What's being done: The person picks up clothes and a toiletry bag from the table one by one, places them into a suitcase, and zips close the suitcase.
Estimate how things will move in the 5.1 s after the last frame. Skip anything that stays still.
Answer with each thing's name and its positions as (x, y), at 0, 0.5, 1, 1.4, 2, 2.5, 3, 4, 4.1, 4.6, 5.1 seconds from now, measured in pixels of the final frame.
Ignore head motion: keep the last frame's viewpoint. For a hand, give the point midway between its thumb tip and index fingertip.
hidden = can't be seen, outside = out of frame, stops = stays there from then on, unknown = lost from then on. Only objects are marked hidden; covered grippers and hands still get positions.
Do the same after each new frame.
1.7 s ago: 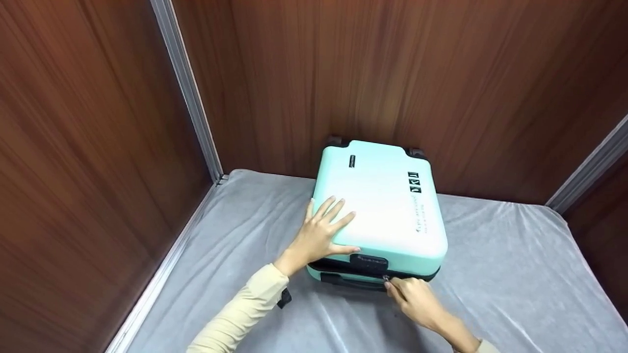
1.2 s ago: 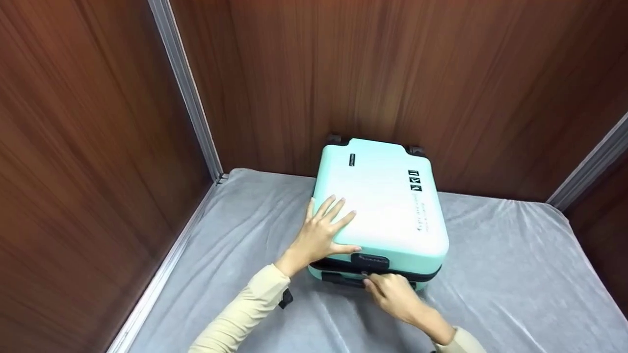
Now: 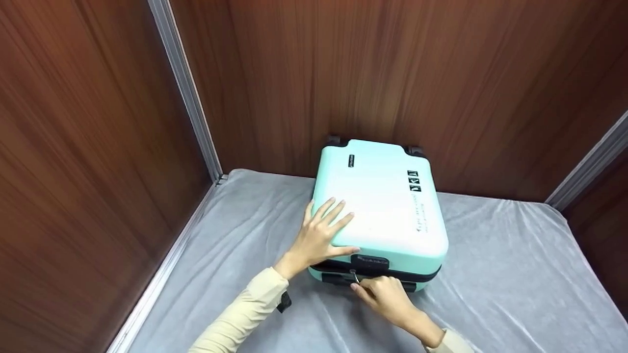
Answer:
left hand: (361, 228) (351, 223) (346, 237) (348, 258) (352, 272) (353, 272) (353, 278) (347, 274) stops
right hand: (365, 289) (365, 286) (366, 284) (366, 282) (367, 280) (367, 278) (364, 284) (362, 280) (364, 279) (368, 270) (375, 254)

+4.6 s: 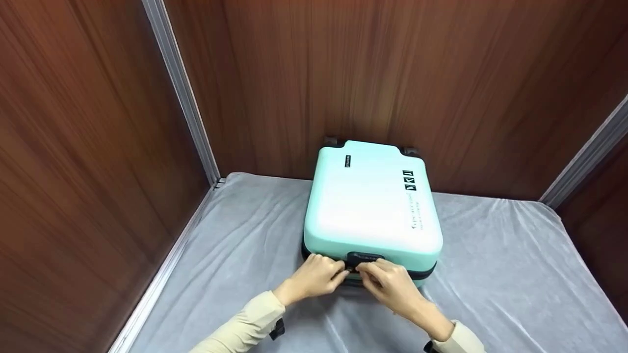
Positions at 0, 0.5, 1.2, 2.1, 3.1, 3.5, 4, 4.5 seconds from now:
metal zipper pull: (349, 272) (349, 270) (348, 271) (341, 270) (315, 265) (311, 263) (302, 256) hidden
left hand: (346, 271) (346, 271) (345, 272) (337, 270) (312, 264) (309, 259) (302, 253) unknown
right hand: (365, 267) (371, 251) (374, 247) stops

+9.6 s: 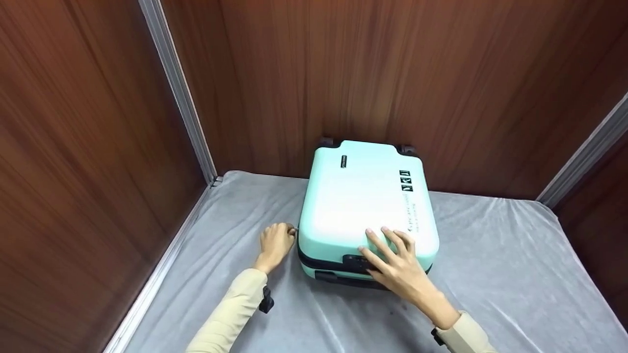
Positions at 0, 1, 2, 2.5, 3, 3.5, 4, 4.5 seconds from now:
metal zipper pull: (295, 230) (297, 218) (297, 220) (297, 217) hidden hidden hidden hidden
left hand: (296, 232) (299, 220) (302, 220) (299, 216) (303, 201) (310, 196) (310, 196) unknown
right hand: (368, 256) (368, 257) (369, 255) (382, 246) (411, 235) (429, 226) (433, 224) unknown

